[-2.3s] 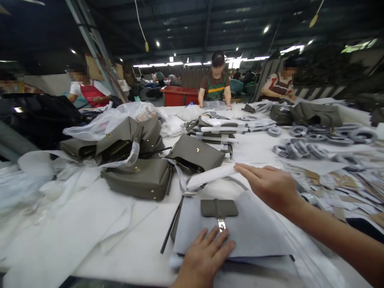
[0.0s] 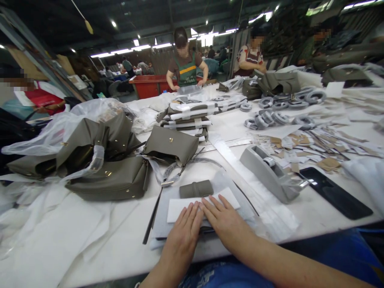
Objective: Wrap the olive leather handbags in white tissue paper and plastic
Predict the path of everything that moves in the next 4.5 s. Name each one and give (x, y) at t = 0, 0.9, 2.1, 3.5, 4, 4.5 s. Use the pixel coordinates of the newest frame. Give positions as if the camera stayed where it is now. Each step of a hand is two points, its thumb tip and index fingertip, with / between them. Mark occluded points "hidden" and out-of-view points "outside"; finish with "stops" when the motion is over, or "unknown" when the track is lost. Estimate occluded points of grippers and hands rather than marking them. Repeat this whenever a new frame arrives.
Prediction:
olive handbag covered in tissue: (199, 208) (199, 208) (199, 208) (198, 204) (197, 201) (195, 205)
white foam pad: (201, 205) (203, 208) (203, 208) (194, 188) (191, 189) (197, 197)
white tissue strip: hidden hidden hidden (244, 176) (235, 178) (236, 226)
left hand: (196, 226)/(203, 209) (189, 224)/(205, 211) (192, 226)/(206, 210) (185, 217)/(186, 203) (186, 216)/(185, 201) (193, 216)/(204, 203)
right hand: (209, 216)/(200, 205) (268, 200)/(266, 193) (264, 218)/(261, 213) (258, 190)/(259, 193) (228, 208)/(227, 198) (228, 217)/(223, 217)

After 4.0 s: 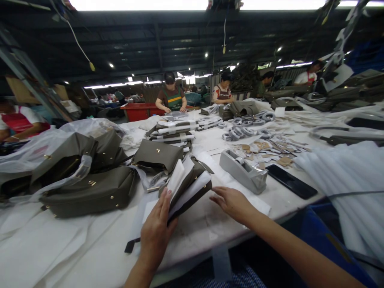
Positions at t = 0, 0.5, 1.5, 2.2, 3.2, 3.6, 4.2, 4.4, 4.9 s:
olive handbag covered in tissue: (180, 194) (179, 200) (181, 207) stops
white foam pad: (174, 182) (181, 192) (184, 204) stops
white tissue strip: (213, 174) (217, 217) (199, 165) (200, 161) (204, 194) (207, 203) (207, 200) (197, 182) (191, 158)
left hand: (170, 213)/(169, 193) (178, 215)/(187, 196) (185, 225)/(194, 211) (183, 223)/(193, 211) (179, 221)/(192, 208) (179, 221)/(191, 207) (198, 223)/(200, 204) (200, 224)/(200, 204) (200, 221)/(201, 203)
right hand: (209, 201)/(209, 195) (209, 210)/(205, 212) (190, 172)/(192, 168) (192, 170)/(196, 169) (219, 205)/(202, 205) (221, 214)/(206, 217) (219, 209)/(206, 210) (207, 177)/(201, 177) (183, 140)/(186, 142)

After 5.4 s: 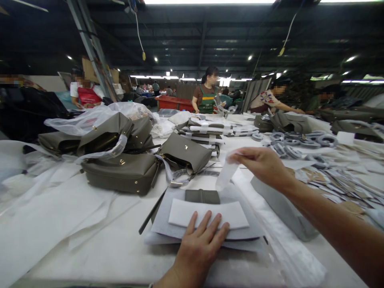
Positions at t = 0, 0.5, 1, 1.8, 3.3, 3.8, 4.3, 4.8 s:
white tissue strip: (227, 172) (239, 228) (239, 233) (235, 220) (246, 275) outside (242, 232) (235, 221)
left hand: (224, 239)/(229, 225) (219, 241)/(227, 222) (224, 244)/(236, 230) (235, 243)/(235, 225) (233, 243)/(236, 226) (231, 241)/(235, 225) (229, 242)/(234, 230) (227, 245)/(233, 228)
right hand: (231, 158)/(227, 159) (260, 273)/(239, 261) (255, 270)/(246, 259) (241, 234)/(233, 222) outside/(241, 282) outside (254, 235)/(236, 229) (228, 215)/(229, 217)

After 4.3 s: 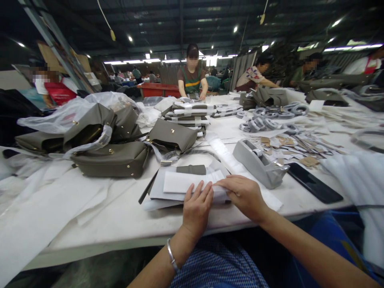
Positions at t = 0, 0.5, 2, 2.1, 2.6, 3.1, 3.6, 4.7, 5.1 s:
white tissue strip: (218, 187) (216, 183) (221, 179) (221, 179) (221, 178) (218, 178) stops
piece of clear tape: hidden hidden hidden hidden (285, 174) (276, 178) (214, 177) stops
right hand: (228, 187)/(214, 186) (211, 180)/(212, 181) unknown

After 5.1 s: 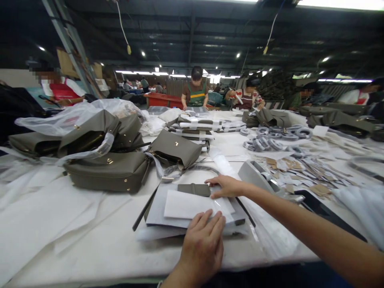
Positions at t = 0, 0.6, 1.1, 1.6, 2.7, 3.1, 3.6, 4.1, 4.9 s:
olive handbag covered in tissue: (193, 208) (193, 208) (196, 210) (192, 196) (191, 186) (211, 191) (216, 201) (219, 204) (221, 203)
white foam pad: (198, 206) (198, 206) (197, 206) (186, 189) (186, 177) (206, 180) (218, 197) (222, 202) (224, 202)
white tissue strip: (223, 206) (223, 205) (223, 212) (211, 185) (210, 172) (231, 178) (241, 193) (248, 192) (247, 191)
white tissue strip: hidden hidden hidden hidden (231, 189) (200, 217) (191, 198) (186, 186) (184, 191)
left hand: (219, 235)/(227, 218) (212, 234)/(220, 217) (167, 224)/(180, 211) (168, 225)/(171, 205) (168, 213)/(168, 194) (184, 215)/(186, 200) (202, 226)/(209, 215) (213, 230)/(220, 221) (212, 231)/(219, 220)
right hand: (211, 196)/(204, 181) (226, 231)/(217, 212) (221, 256)/(213, 251) (202, 253)/(203, 246) (215, 220)/(218, 199) (185, 253)/(182, 217) (206, 201)/(200, 200) (180, 174)/(183, 176) (188, 191)/(187, 190)

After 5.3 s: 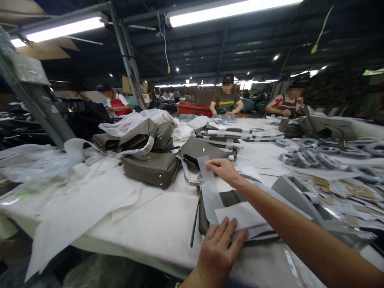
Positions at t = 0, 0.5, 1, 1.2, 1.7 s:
white tissue strip: (287, 206) (283, 208) (280, 211) (283, 213) (283, 215)
white tissue strip: (208, 176) (210, 170) (229, 224) (238, 240) (237, 257)
left hand: (239, 240)/(246, 231) (239, 240)/(245, 231) (237, 244)/(238, 231) (234, 246)/(234, 231) (228, 245)/(239, 233)
right hand: (206, 165)/(205, 168) (211, 157)/(210, 161) (245, 242)/(239, 243) (250, 252)/(242, 254) (257, 272)/(245, 263)

